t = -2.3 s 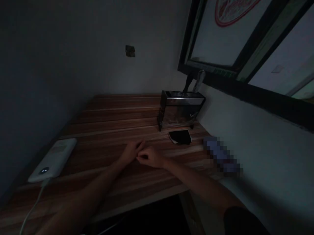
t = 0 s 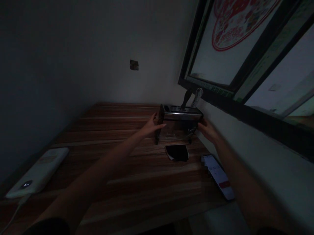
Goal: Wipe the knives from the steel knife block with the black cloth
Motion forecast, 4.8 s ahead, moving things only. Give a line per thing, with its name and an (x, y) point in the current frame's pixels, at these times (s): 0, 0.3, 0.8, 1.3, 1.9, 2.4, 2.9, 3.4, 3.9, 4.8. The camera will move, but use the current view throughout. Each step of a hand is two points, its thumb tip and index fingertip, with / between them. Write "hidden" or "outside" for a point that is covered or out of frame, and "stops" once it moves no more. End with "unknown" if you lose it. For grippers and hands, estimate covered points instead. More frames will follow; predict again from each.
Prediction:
steel knife block: (179, 123) (179, 123) (179, 123) (177, 120) (148, 120) (115, 122) (98, 124) stops
black cloth: (177, 153) (177, 153) (177, 153) (177, 153) (177, 153) (177, 153) (177, 153) (177, 153) (177, 153) (158, 156)
black-handled honing steel: (185, 101) (186, 100) (186, 100) (183, 95) (151, 89) (113, 91) (93, 96) (91, 95) stops
left hand: (165, 125)/(157, 113) (166, 124)/(160, 112) (165, 124)/(161, 113) (162, 120)/(159, 109) (128, 121)/(130, 111) (93, 121)/(94, 115) (74, 126)/(79, 118) (74, 122)/(77, 118) (60, 122)/(42, 106) (152, 157)/(153, 151)
right hand: (198, 124)/(198, 117) (198, 122)/(193, 120) (198, 122)/(193, 119) (195, 118)/(192, 115) (170, 118)/(169, 109) (137, 120)/(138, 109) (120, 123)/(123, 111) (117, 121)/(121, 110) (161, 135)/(160, 133) (162, 150)/(162, 146)

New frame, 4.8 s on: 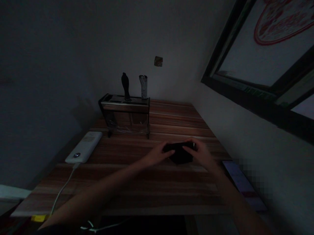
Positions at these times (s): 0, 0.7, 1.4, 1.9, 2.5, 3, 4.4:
black cloth: (181, 152) (130, 145) stops
left hand: (174, 152)/(175, 146) (124, 143)/(123, 138) (123, 139)/(125, 137) (164, 177)/(162, 178) stops
right hand: (184, 147)/(184, 143) (138, 147)/(134, 138) (137, 148)/(136, 146) (158, 153)/(158, 159) (157, 152)/(159, 160) (157, 152)/(159, 160) (157, 154)/(159, 161)

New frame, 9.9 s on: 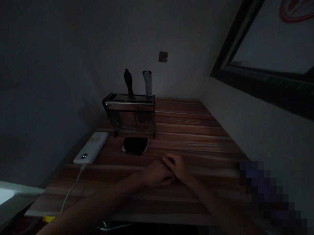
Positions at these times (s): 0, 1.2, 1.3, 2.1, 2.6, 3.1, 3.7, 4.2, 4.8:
left hand: (172, 179)/(171, 180) (171, 180)/(171, 181) (172, 179)/(171, 181) (172, 179)/(171, 180) (172, 179)/(170, 180) (158, 168)/(157, 171) (100, 112)/(99, 106) (113, 117)/(116, 112) (116, 118)/(117, 111)
right hand: (163, 157)/(168, 165) (163, 157)/(167, 165) (163, 157)/(167, 165) (163, 157)/(166, 164) (163, 157)/(165, 164) (164, 160)/(165, 166) (159, 125)/(161, 118) (151, 121)/(155, 105) (150, 120)/(151, 106)

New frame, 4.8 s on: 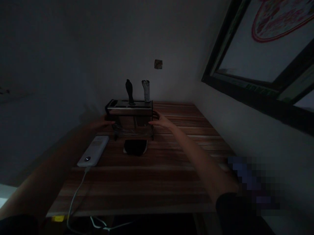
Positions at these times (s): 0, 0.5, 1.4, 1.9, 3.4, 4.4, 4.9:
steel knife block: (132, 119) (138, 114) (171, 121) (171, 122) stops
black cloth: (135, 147) (135, 147) (135, 147) (135, 147) (132, 148) (163, 156) (173, 155)
black-handled honing steel: (130, 93) (140, 87) (175, 95) (176, 97) stops
left hand: (117, 122)/(118, 116) (123, 118)/(123, 113) (156, 125)/(155, 114) (156, 126)/(155, 114) (129, 146)/(132, 140) (159, 150)/(159, 145) (169, 151)/(168, 145)
right hand: (149, 123)/(149, 111) (157, 120)/(157, 108) (189, 125)/(187, 115) (188, 127)/(186, 117) (138, 148)/(136, 141) (167, 150)/(167, 146) (177, 147)/(177, 145)

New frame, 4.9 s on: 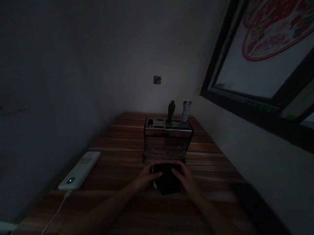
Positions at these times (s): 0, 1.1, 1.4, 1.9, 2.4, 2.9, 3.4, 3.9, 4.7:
black cloth: (167, 178) (162, 175) (162, 176) (161, 176) (164, 181) (164, 179) (164, 176) (165, 176) (167, 173)
black-handled honing steel: (171, 113) (171, 113) (171, 113) (171, 113) (171, 113) (171, 108) (169, 111) (168, 96) (165, 59)
left hand: (162, 174)/(162, 166) (160, 165)/(163, 165) (159, 165)/(162, 163) (157, 165)/(160, 164) (155, 171)/(161, 161) (174, 122)/(176, 125) (174, 122)/(176, 118) (167, 85)/(167, 91) (158, 29)/(145, 31)
right hand: (173, 168)/(173, 165) (171, 156)/(168, 154) (169, 143)/(165, 142) (164, 172)/(166, 164) (168, 173)/(171, 165) (170, 173)/(170, 164) (170, 170)/(169, 162) (172, 170)/(172, 159) (175, 169)/(173, 161)

